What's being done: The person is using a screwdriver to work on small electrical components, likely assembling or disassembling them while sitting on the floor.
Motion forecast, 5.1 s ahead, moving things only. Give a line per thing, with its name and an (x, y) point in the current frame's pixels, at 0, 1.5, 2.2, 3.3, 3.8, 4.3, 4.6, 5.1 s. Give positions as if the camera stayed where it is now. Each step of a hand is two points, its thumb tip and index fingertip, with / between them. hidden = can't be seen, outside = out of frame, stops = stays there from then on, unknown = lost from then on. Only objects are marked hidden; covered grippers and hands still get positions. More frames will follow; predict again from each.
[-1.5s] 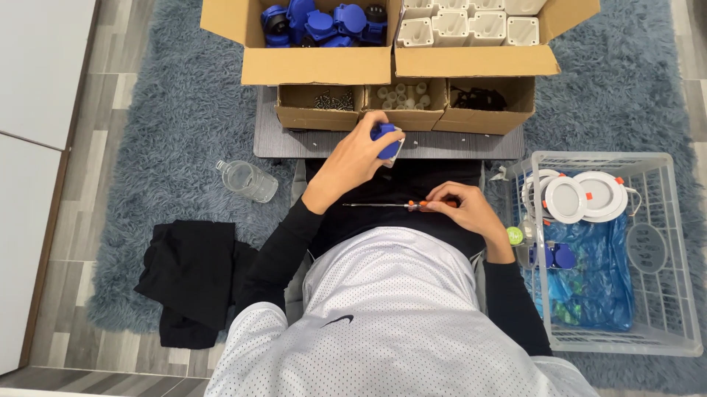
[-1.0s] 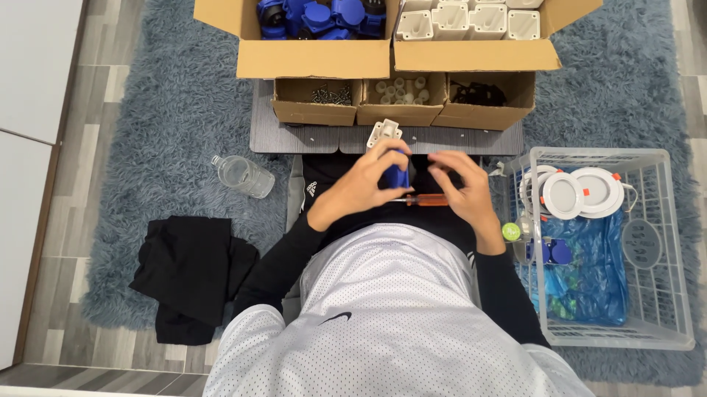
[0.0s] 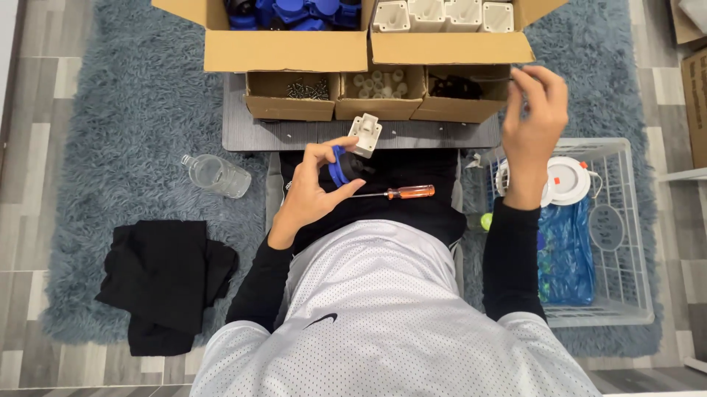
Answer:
blue socket with hinged lid: (346, 167) (315, 168) (315, 169) (308, 172) (306, 171) (307, 169) (311, 168) (315, 172)
orange-handled screwdriver: (390, 193) (399, 191) (396, 195) (382, 205) (376, 207) (377, 209) (379, 210) (375, 218)
left hand: (360, 185)/(331, 162) (323, 155)/(324, 156) (326, 155)/(325, 158) (324, 153)/(320, 168) (318, 149)/(317, 167) (322, 150)/(318, 163) (328, 152)/(322, 165) (331, 153)/(326, 170)
right hand: (513, 84)/(512, 70) (413, 203)/(411, 190) (408, 207)/(410, 195) (390, 218)/(390, 204) (393, 209)/(383, 203) (390, 222)/(386, 209) (393, 215)/(381, 213) (392, 220)/(378, 231)

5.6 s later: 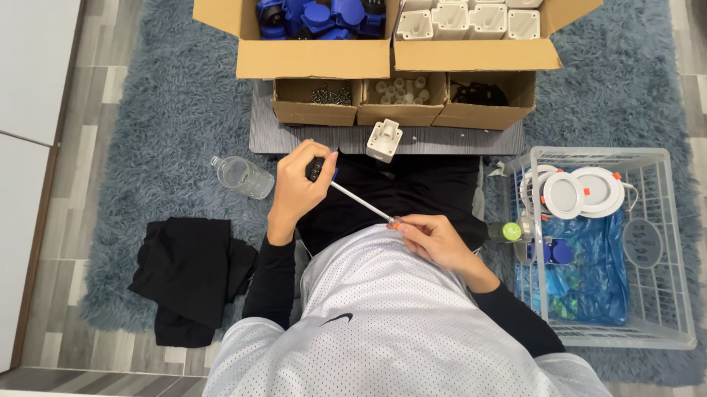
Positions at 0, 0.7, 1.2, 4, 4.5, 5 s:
blue socket with hinged lid: (320, 169) (326, 166) (323, 166) (378, 120) (379, 128) (391, 122)
orange-handled screwdriver: (387, 217) (387, 217) (384, 215) (380, 115) stops
left hand: (335, 152)/(331, 165) (339, 148)/(336, 164) (340, 147)/(336, 164) (397, 129)/(393, 117) (398, 135)/(394, 126) (398, 139)/(410, 112)
right hand: (402, 226)/(389, 221) (399, 226)/(390, 226) (400, 218)/(407, 239) unknown

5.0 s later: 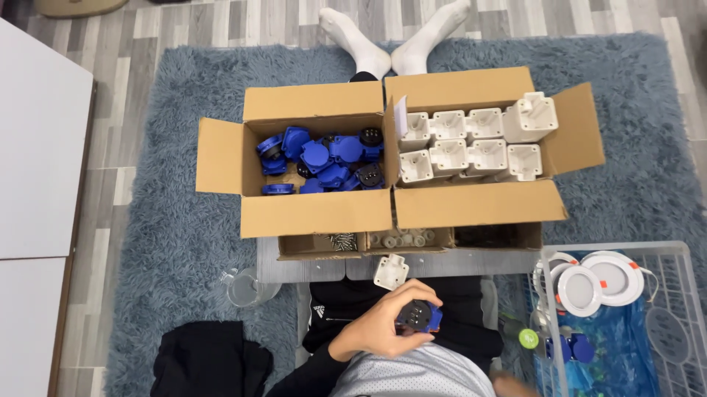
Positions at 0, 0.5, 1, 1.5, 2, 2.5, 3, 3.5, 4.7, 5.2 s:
blue socket with hinged lid: (418, 316) (420, 311) (420, 328) (419, 335) (420, 340) (406, 330) (405, 325) (396, 319) (395, 321) (391, 326)
left hand: (426, 339)/(438, 308) (417, 300)/(432, 287) (400, 296)/(427, 283) (392, 293)/(423, 304) (402, 314)/(432, 342) (391, 298)/(421, 321) (391, 300)/(414, 333) (378, 277)/(409, 299) (402, 223)/(395, 219) (404, 214)/(395, 208)

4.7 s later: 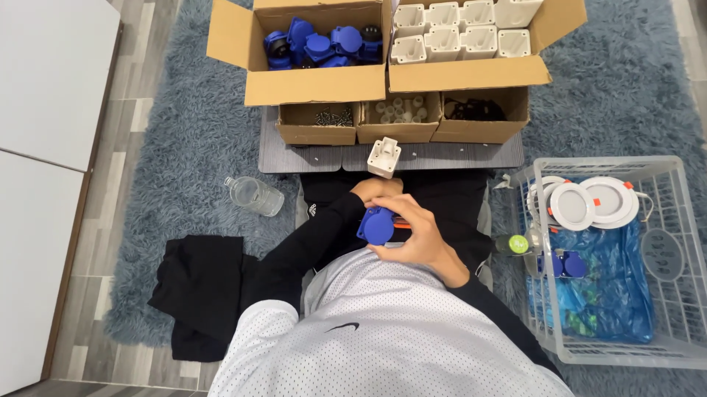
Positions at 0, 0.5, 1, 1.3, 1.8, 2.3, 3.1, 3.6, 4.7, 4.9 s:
blue socket with hinged lid: (377, 226) (373, 230) (370, 233) (369, 233) (368, 234) (383, 210) (424, 219) (410, 214) hidden hidden
left hand: (400, 195)/(394, 194) (403, 191)/(396, 189) (398, 197)/(397, 200) (401, 195)/(394, 201) (401, 197)/(398, 197) (400, 188)/(398, 192) (397, 203)/(394, 198) (399, 197)/(398, 192) (323, 98)/(309, 102) (322, 107)/(312, 116)
right hand: (365, 244)/(371, 200) (365, 249)/(368, 206) (364, 252)/(365, 209) (363, 252)/(364, 209) (363, 254)/(362, 211) (377, 225)/(382, 195) (421, 233)/(421, 207) (403, 232)/(402, 196) (420, 177)/(427, 157) (414, 174)/(417, 160)

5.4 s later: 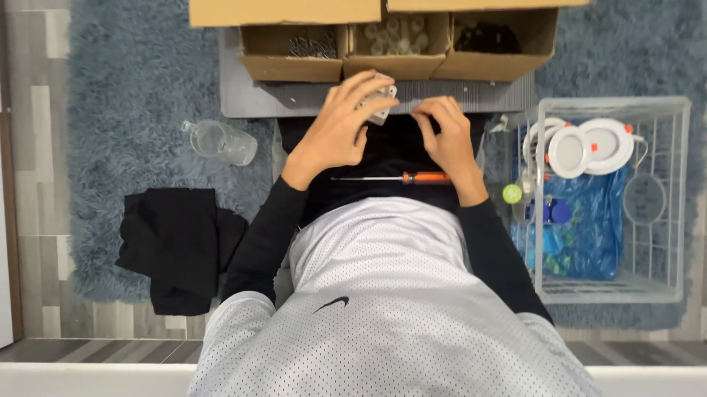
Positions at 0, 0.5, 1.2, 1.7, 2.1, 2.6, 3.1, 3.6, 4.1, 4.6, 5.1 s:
white plastic socket housing: (380, 100) (384, 116) (395, 124) (398, 117) (399, 116) (397, 117) (394, 119) stops
left hand: (356, 132)/(393, 102) (376, 142)/(395, 103) (405, 150)/(404, 101) (413, 139)/(397, 94) (415, 131)/(395, 95) (415, 124)/(398, 99) (414, 125)/(396, 101) (412, 123)/(397, 102) (414, 126)/(398, 100) (413, 140)/(393, 98) (397, 143)/(391, 104)
right hand: (417, 117)/(416, 114) (408, 112)/(406, 108) (403, 104)/(397, 100) (414, 107)/(412, 104) (400, 103)/(399, 97) (398, 104)/(392, 102) (399, 106)/(393, 105) (397, 107)/(391, 105) (397, 107)/(391, 106) (414, 103)/(406, 95) (419, 115)/(418, 106)

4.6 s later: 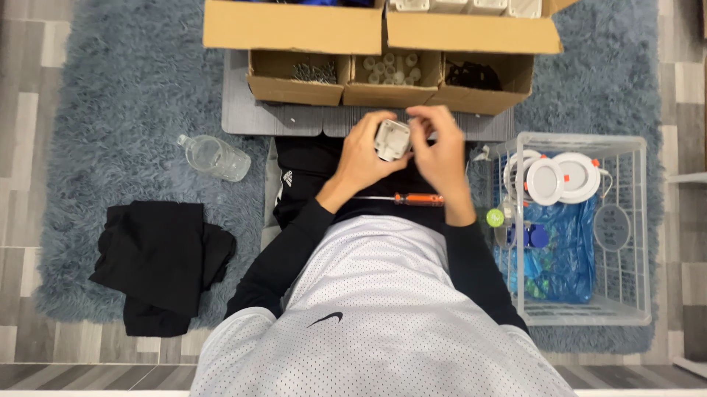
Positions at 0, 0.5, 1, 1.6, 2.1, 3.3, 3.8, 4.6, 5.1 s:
white plastic socket housing: (392, 140) (390, 139) (388, 135) (387, 137) (387, 136) (387, 136) (392, 135) (431, 132) (559, 2)
left hand: (410, 159)/(392, 118) (395, 160)/(391, 124) (396, 156)/(387, 115) (396, 159)/(387, 118) (396, 159)/(386, 118) (395, 158)/(386, 117) (396, 157)/(388, 116) (428, 144)/(434, 105) (552, 10)/(532, 10)
right hand: (413, 124)/(407, 116) (417, 135)/(417, 127) (393, 126)/(389, 121) (393, 127)/(386, 124) (393, 127)/(386, 125) (396, 126)/(390, 125) (413, 147)/(403, 145) (419, 135)/(414, 126) (440, 140)/(440, 121)

